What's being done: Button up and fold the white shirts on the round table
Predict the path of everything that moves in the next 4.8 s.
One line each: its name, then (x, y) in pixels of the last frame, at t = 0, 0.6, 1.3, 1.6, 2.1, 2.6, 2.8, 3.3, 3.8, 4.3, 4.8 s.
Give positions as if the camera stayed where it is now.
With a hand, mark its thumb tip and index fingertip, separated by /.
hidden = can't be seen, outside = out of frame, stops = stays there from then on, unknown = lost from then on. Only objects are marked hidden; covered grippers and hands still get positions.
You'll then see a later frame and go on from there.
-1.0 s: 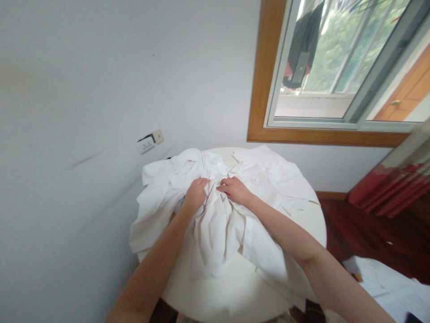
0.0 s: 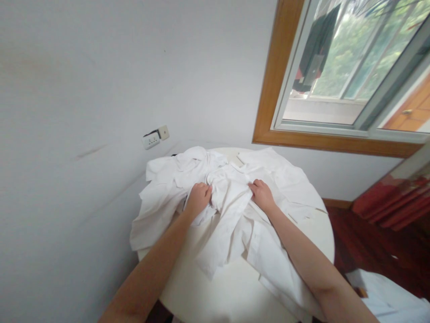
white button-up shirt: (234, 218) (236, 215) (238, 212) (238, 213) (238, 211) (236, 212) (233, 205) (234, 208) (232, 204) (230, 204) (228, 210)
left hand: (211, 188)/(210, 194) (213, 180)/(212, 187) (214, 198)/(210, 186) (216, 198)/(211, 184) (201, 182)/(199, 171) (195, 186)/(194, 181) (188, 172)/(187, 159) (202, 186)/(198, 191) (187, 149)/(181, 141) (167, 124)/(163, 116) (188, 165)/(194, 161)
right hand: (252, 192)/(248, 186) (254, 190)/(251, 188) (262, 185)/(258, 182) (262, 186)/(258, 183) (264, 186)/(261, 183) (263, 187)/(260, 184) (261, 187)/(258, 185) (261, 189)/(259, 188) (263, 189)/(261, 189) (261, 189)/(258, 182) (249, 197)/(238, 188)

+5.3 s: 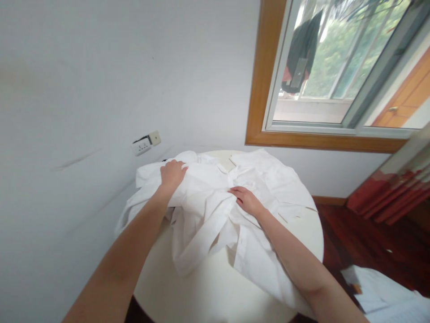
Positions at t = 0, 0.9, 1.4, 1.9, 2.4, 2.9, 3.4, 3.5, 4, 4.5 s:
white button-up shirt: (222, 214) (225, 218) (225, 218) (220, 216) (223, 229) (230, 236) (233, 275) (232, 275) (233, 281) (235, 293)
left hand: (187, 167)/(182, 167) (223, 193)/(219, 182) (221, 189)/(221, 183) (201, 206)/(202, 205) (191, 273)/(195, 257) (194, 209)/(185, 199) outside/(204, 304) outside/(194, 321) outside outside
right hand: (237, 198)/(226, 192) (239, 196)/(239, 186) (241, 203)/(239, 195) (229, 203)/(224, 202) (258, 266)/(251, 246) (275, 251)/(274, 252) outside/(254, 302) outside/(256, 306) outside outside

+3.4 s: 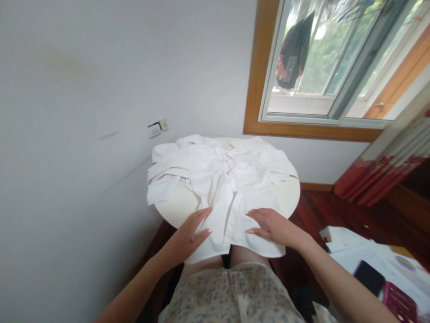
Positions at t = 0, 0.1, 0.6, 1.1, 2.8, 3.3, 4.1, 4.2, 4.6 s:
white button-up shirt: (231, 199) (231, 200) (232, 201) (232, 208) (232, 202) stops
left hand: (208, 230)/(213, 212) (204, 242)/(208, 219) (196, 234)/(196, 238) (191, 266)/(189, 248) (233, 194)/(237, 195) (238, 224)/(245, 222) (215, 192)/(215, 182) (214, 194)/(215, 184) (226, 169)/(224, 167)
right hand: (250, 234)/(245, 217) (251, 245)/(246, 218) (268, 231)/(256, 226) (272, 241)/(265, 240) unknown

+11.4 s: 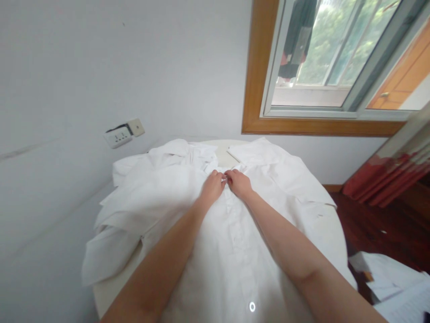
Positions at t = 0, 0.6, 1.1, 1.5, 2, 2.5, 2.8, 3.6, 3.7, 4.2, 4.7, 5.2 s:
left hand: (225, 181)/(225, 179) (222, 176)/(221, 178) (217, 171)/(217, 175) (222, 178)/(223, 181) (222, 180)/(223, 180) (223, 181)/(223, 180) (224, 180)/(223, 180) (223, 179)/(222, 180) (223, 179)/(222, 180) (223, 177)/(222, 181) stops
right hand: (229, 178)/(225, 175) (230, 177)/(227, 176) (241, 168)/(239, 167) (248, 164)/(244, 166) (229, 178)/(227, 172) (227, 180)/(229, 182) (229, 180)/(228, 182) (228, 180)/(227, 181) (227, 180)/(227, 181) (230, 178)/(227, 180) stops

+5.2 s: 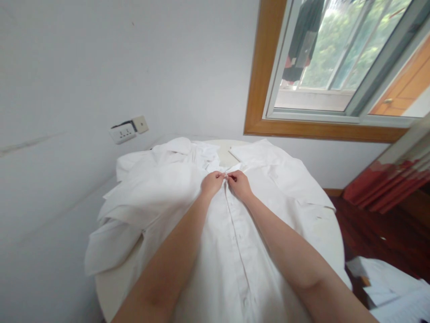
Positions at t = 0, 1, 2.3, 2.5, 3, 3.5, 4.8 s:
left hand: (223, 174)/(224, 178) (223, 175)/(223, 181) (222, 176)/(223, 179) (224, 177)/(223, 179) (215, 178)/(216, 172) (221, 182)/(219, 177) (222, 176)/(223, 175)
right hand: (228, 177)/(225, 178) (227, 179)/(224, 178) (229, 176)/(226, 178) (229, 177)/(226, 178) (234, 176)/(229, 172) (231, 179)/(229, 175) (245, 175)/(245, 162)

